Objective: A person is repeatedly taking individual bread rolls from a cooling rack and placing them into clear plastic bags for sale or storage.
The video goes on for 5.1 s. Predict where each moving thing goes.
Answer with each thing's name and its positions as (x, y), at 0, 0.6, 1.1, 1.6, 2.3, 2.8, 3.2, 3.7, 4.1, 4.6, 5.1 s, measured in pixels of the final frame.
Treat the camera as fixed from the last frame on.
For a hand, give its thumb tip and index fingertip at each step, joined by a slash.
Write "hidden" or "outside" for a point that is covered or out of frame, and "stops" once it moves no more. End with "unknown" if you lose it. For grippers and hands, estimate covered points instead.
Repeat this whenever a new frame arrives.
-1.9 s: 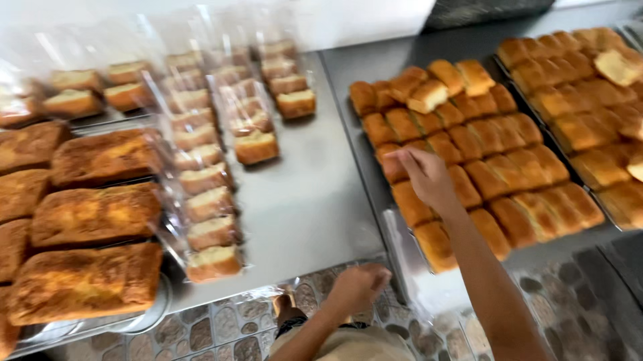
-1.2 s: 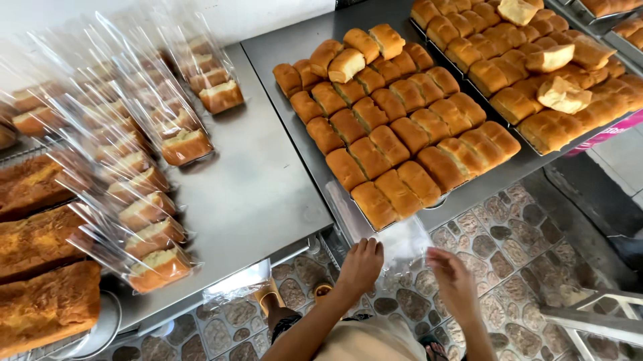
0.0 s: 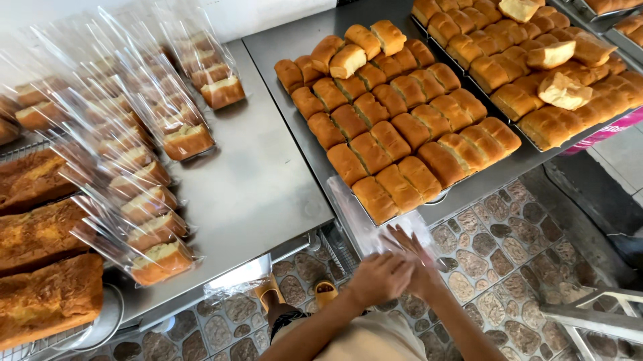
golden bread roll: (348, 61) (348, 61) (348, 61) (348, 61) (347, 71) (347, 64) (351, 95) (357, 210) (339, 192) (332, 195) (330, 210)
clear plastic bag: (404, 251) (454, 278) (445, 250) (303, 190) (200, 159) (208, 159) (230, 155) (291, 177) (317, 172) (317, 179) (321, 214)
left hand: (411, 274)/(414, 260) (420, 246)/(424, 231) (407, 227)/(405, 214) (267, 201)/(268, 202) (202, 195)/(201, 192) (204, 193)/(204, 191) (199, 191)/(199, 189) (246, 194)/(244, 188) (289, 207)/(274, 191) (316, 219)/(315, 197) (311, 222)/(303, 196)
right hand: (393, 268)/(377, 248) (428, 274)/(428, 243) (411, 263)/(415, 225) (366, 237)/(341, 230) (344, 49)/(366, 81) (336, 61)/(359, 68) (364, 104)/(358, 105) (382, 216)/(364, 199) (354, 221)/(337, 182) (337, 224)/(353, 177) (341, 231)/(351, 195)

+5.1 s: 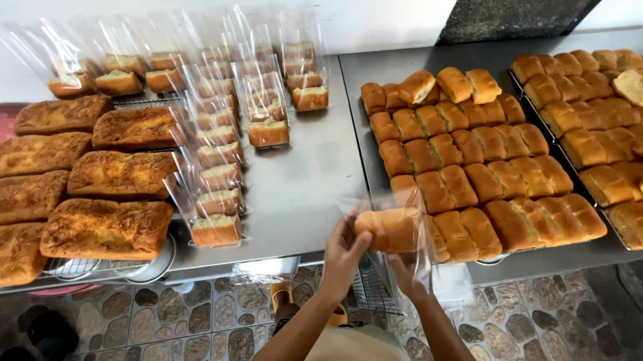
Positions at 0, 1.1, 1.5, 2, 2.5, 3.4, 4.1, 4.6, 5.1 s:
golden bread roll: (388, 230) (351, 228) (313, 196) (324, 192) (330, 133) (316, 114) stops
clear plastic bag: (388, 229) (375, 233) (331, 177) (322, 176) (331, 115) (315, 95) stops
clear plastic bag: hidden hidden hidden hidden hidden hidden (439, 290) (445, 299) (476, 325)
left hand: (367, 234)/(363, 208) (355, 231)/(347, 195) (310, 193)/(287, 179) (305, 209)/(302, 190) (295, 201)/(296, 191) (385, 266)/(389, 259) (421, 289)/(420, 290) (446, 316)/(448, 311) outside
right hand: (388, 253)/(407, 222) (393, 244)/(389, 223) (340, 227)/(343, 207) (330, 208)/(345, 188) (335, 147)/(351, 129) (401, 240)/(396, 222) (448, 311)/(437, 303) (430, 313)/(424, 291) (457, 312)/(468, 286)

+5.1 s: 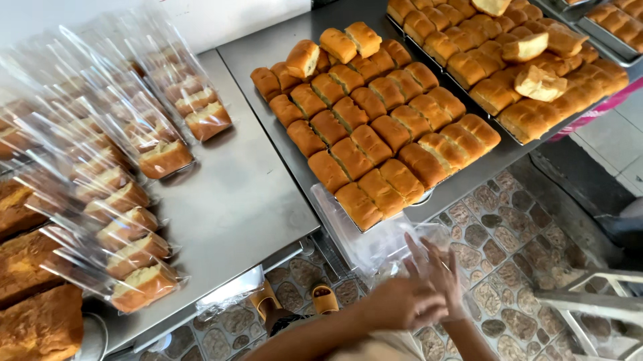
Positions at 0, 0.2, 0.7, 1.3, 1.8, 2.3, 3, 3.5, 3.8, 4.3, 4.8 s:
golden bread roll: (302, 58) (302, 58) (302, 58) (302, 58) (304, 62) (287, 55) (360, 197) (351, 258) (347, 260) (345, 257) (345, 225)
clear plastic bag: (422, 269) (435, 274) (420, 243) (254, 202) (236, 208) (238, 207) (248, 205) (289, 195) (283, 203) (297, 209) (330, 198)
left hand: (440, 309)/(439, 305) (415, 249)/(418, 235) (376, 226)/(377, 220) (211, 224)/(211, 224) (194, 226)/(196, 225) (191, 228)/(193, 226) (201, 228)/(199, 224) (233, 208)/(232, 199) (228, 219)/(226, 204) (240, 232)/(240, 216) (268, 237)/(256, 215)
right hand: (406, 261)/(406, 235) (413, 273)/(416, 244) (399, 262)/(401, 226) (344, 96)/(344, 90) (296, 54)/(315, 48) (279, 66)/(297, 40) (378, 190)/(365, 191) (366, 272)/(347, 245) (366, 273)/(339, 246) (366, 276)/(337, 237) (361, 239)/(348, 215)

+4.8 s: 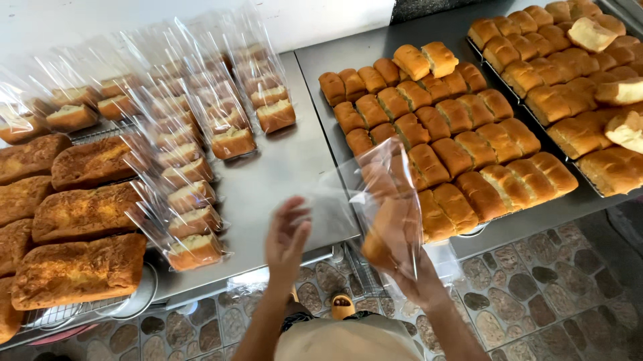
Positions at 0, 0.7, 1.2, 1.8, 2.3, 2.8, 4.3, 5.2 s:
golden bread roll: (387, 235) (373, 232) (371, 234) (361, 249) (309, 239) (281, 205) (237, 162) (237, 162)
clear plastic bag: (377, 206) (366, 206) (374, 232) (385, 260) (343, 238) (302, 179) (230, 143) (230, 143)
left hand: (314, 227)/(307, 205) (344, 242)/(348, 217) (354, 250)/(349, 219) (357, 276)/(361, 222) (313, 241)/(310, 209) (266, 207)/(255, 196) (407, 285)/(401, 261) (391, 274)/(396, 270)
right hand: (400, 252)/(392, 225) (373, 257)/(403, 215) (371, 253)/(382, 225) (367, 272)/(365, 266) (381, 254)/(365, 232) (299, 224)/(307, 205) (464, 294)/(455, 281) (442, 295)/(439, 281)

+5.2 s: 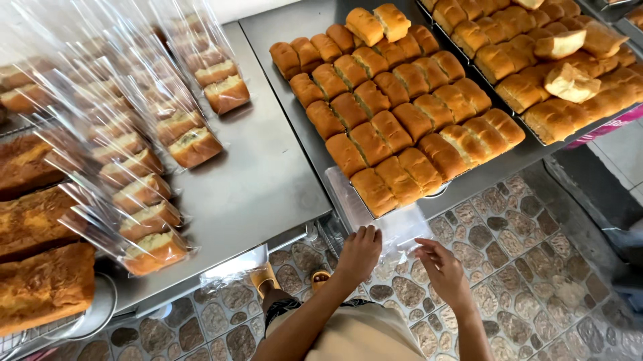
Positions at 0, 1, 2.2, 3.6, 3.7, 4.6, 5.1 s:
golden bread roll: (364, 26) (364, 26) (364, 26) (364, 26) (364, 26) (368, 89) (365, 219)
clear plastic bag: (399, 233) (403, 244) (445, 253) (260, 141) (254, 139) (237, 121) (274, 153)
left hand: (370, 242)/(375, 238) (411, 266)/(409, 263) (405, 230)/(403, 220) (197, 157)/(201, 156) (190, 156)/(195, 154) (192, 147)/(191, 144) (220, 166)/(214, 154)
right hand: (421, 255)/(416, 242) (396, 255)/(387, 233) (409, 258)/(425, 225) (380, 28)/(388, 27) (373, 26)/(387, 28) (380, 94)/(368, 84) (383, 235)/(362, 203)

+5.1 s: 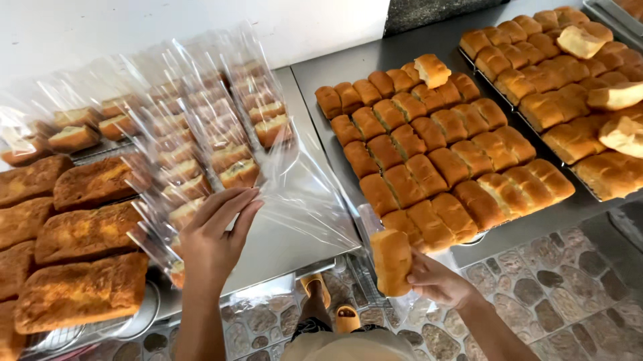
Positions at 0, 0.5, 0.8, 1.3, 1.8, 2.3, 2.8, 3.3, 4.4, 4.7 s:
golden bread roll: (391, 262) (347, 294) (316, 287) (310, 249) (318, 236) (332, 235) (342, 236) (341, 244) (307, 198) (301, 212)
clear plastic bag: (306, 196) (276, 240) (234, 241) (281, 229) (313, 214) (330, 222) (342, 231) (364, 254) (315, 178) (301, 191)
left hand: (259, 204)/(255, 194) (229, 266)/(224, 249) (179, 274)/(174, 259) (220, 261)/(210, 243) (298, 264)/(306, 245) (316, 257)/(318, 234) (326, 256)/(316, 228) (326, 288)/(302, 230) (285, 215)/(279, 200) (287, 232)/(282, 212)
right hand: (408, 281)/(389, 245) (367, 307)/(342, 272) (336, 304)/(316, 267) (325, 269)/(312, 239) (313, 260)/(327, 238) (337, 255)/(354, 219) (331, 266)/(348, 230) (335, 268)/(349, 240) (317, 214)/(327, 198) (315, 226)/(323, 197)

